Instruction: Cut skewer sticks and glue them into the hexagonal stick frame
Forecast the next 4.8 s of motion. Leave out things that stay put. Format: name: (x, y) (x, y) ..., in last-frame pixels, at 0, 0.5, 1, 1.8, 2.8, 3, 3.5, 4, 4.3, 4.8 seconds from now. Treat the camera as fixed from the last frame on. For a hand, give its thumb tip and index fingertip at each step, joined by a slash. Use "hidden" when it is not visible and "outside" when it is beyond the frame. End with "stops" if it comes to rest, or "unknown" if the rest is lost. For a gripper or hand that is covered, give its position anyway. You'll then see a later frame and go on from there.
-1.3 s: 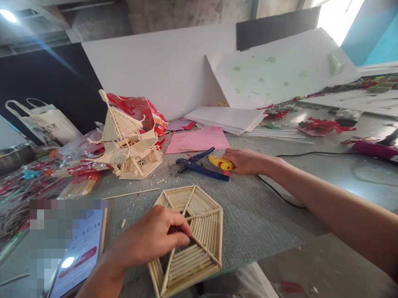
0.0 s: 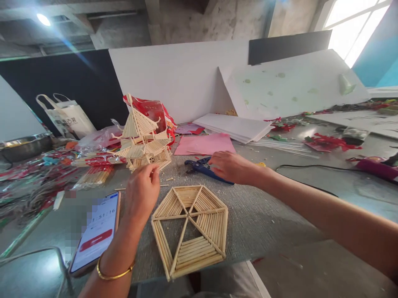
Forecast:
long wooden skewer: (123, 189) (150, 185) (187, 181) (182, 165) (191, 179) (192, 177) (199, 197) (200, 213) (202, 228) (202, 229)
left hand: (156, 171)/(159, 167) (140, 161)/(137, 157) (181, 180)/(177, 178) (174, 174)/(167, 184) (181, 182)/(181, 182) (181, 182)/(182, 181) (167, 171)/(168, 169) (174, 175)/(171, 178) (175, 177)/(174, 179) (176, 178)/(175, 180)
right hand: (212, 169)/(210, 169) (162, 182)/(163, 179) (207, 183)/(207, 184) (202, 183)/(198, 183) (201, 176)/(201, 177) (201, 176)/(202, 177) (207, 183)/(207, 187) (224, 210)/(222, 212) (226, 222)/(223, 223) (224, 224)/(223, 226)

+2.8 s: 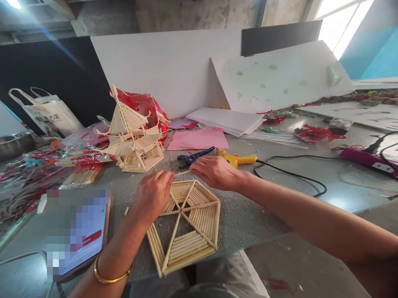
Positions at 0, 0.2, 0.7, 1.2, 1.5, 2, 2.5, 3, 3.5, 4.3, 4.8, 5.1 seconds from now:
long wooden skewer: (181, 174) (182, 172) (188, 192) (190, 209) (192, 224) (192, 225) (191, 225) (191, 225) (194, 222) (201, 222) (202, 214) (201, 209)
left hand: (173, 178)/(174, 178) (172, 177)/(174, 176) (157, 167)/(159, 165) (165, 171)/(162, 174) (166, 173)/(165, 175) (167, 174)/(167, 176) (168, 174)/(166, 177) (169, 175)/(168, 178) (187, 218)/(189, 224) (187, 224)/(190, 231) (188, 221)/(193, 226) (187, 217)/(193, 221)
right hand: (193, 171)/(194, 172) (193, 171)/(194, 171) (199, 178)/(199, 181) (216, 204)/(214, 205) (218, 215)/(215, 217) (216, 218)/(215, 220) (215, 219)/(214, 220) (216, 219)/(214, 221) (217, 218)/(213, 221) (218, 218)/(214, 221) (217, 210)/(214, 215) (214, 208)/(210, 208)

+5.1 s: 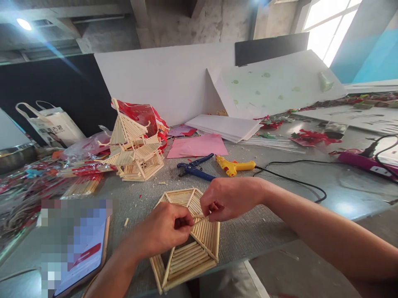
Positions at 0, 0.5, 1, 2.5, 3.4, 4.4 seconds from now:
blue-handled cutters: (197, 168) (196, 169) (183, 164) (182, 169) stops
long wooden skewer: (199, 219) (169, 160) (140, 161) (150, 181) (152, 178) (154, 177)
left hand: (186, 228)/(192, 232) (165, 186)/(168, 185) (148, 175)/(149, 174) (139, 196)/(143, 197) (160, 185)/(162, 187) (162, 187)/(162, 189)
right hand: (213, 217)/(209, 218) (201, 174)/(203, 161) (191, 170)/(192, 164) unknown

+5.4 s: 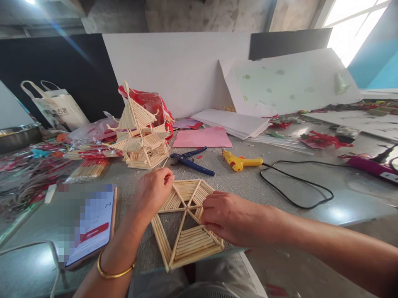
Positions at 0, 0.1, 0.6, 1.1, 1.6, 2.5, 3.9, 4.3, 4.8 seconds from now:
blue-handled cutters: (190, 161) (190, 161) (190, 161) (190, 161) (190, 161) (186, 156) (195, 171) stops
long wooden skewer: (165, 163) (165, 163) (159, 176) (159, 176) (159, 176) hidden hidden hidden hidden
short wooden skewer piece: (195, 228) (194, 228) (198, 220) (196, 210) (194, 199) (165, 163) (169, 156) stops
left hand: (171, 177)/(172, 178) (172, 177)/(173, 179) (191, 213)/(196, 219) (196, 217)/(201, 223) (193, 201)/(193, 204) (167, 164)/(166, 165) (168, 162)/(164, 160) stops
right hand: (207, 226)/(209, 229) (207, 227)/(210, 229) (209, 229)/(211, 228) (210, 217)/(213, 222) (201, 198)/(203, 202) (196, 163)/(196, 156) (207, 181)/(207, 179) stops

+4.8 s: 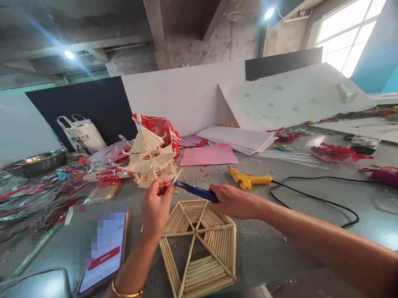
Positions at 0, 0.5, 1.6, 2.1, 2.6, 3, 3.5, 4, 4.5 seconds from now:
blue-handled cutters: (200, 192) (200, 192) (199, 191) (200, 192) (201, 188) (195, 186) (191, 182) (192, 185) (194, 183)
left hand: (173, 185)/(169, 182) (173, 185)/(171, 182) (175, 185)/(171, 181) (175, 186)/(172, 181) (176, 185)/(175, 185) (172, 185)/(171, 186) (173, 186)/(173, 190) (172, 186)/(172, 188) (171, 182)/(173, 186)
right hand: (213, 204)/(213, 202) (214, 204)/(213, 202) (213, 204)/(213, 202) (213, 203)/(214, 202) (215, 199)/(216, 199) (209, 197)/(211, 197) (206, 195)/(210, 198) (207, 196)/(211, 197) (209, 192)/(212, 193)

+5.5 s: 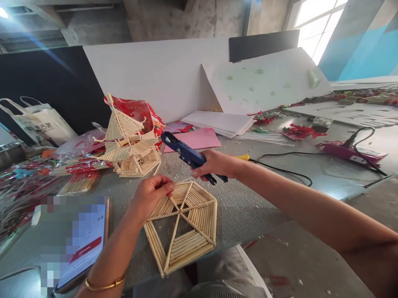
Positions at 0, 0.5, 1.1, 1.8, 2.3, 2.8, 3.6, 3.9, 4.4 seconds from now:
blue-handled cutters: (189, 155) (194, 161) (190, 165) (190, 166) (190, 167) (189, 169) (189, 172) (182, 188) (182, 205)
short wooden skewer piece: (173, 201) (195, 226) (191, 224) (190, 223) (190, 223) (190, 223) (190, 223) (190, 223) hidden
left hand: (175, 184)/(175, 187) (190, 225)/(188, 227) (181, 228)/(185, 234) (179, 229)/(182, 235) (178, 230)/(183, 236) (179, 230)/(182, 236) (179, 230)/(183, 236) (179, 229)/(182, 236) (179, 229)/(180, 234)
right hand: (193, 177)/(195, 169) (198, 180)/(203, 178) (198, 184)/(204, 183) (197, 185)/(204, 184) (197, 186)/(204, 184) (197, 188)/(203, 183) (199, 191)/(204, 185) (202, 214)/(203, 200) (209, 222)/(202, 210)

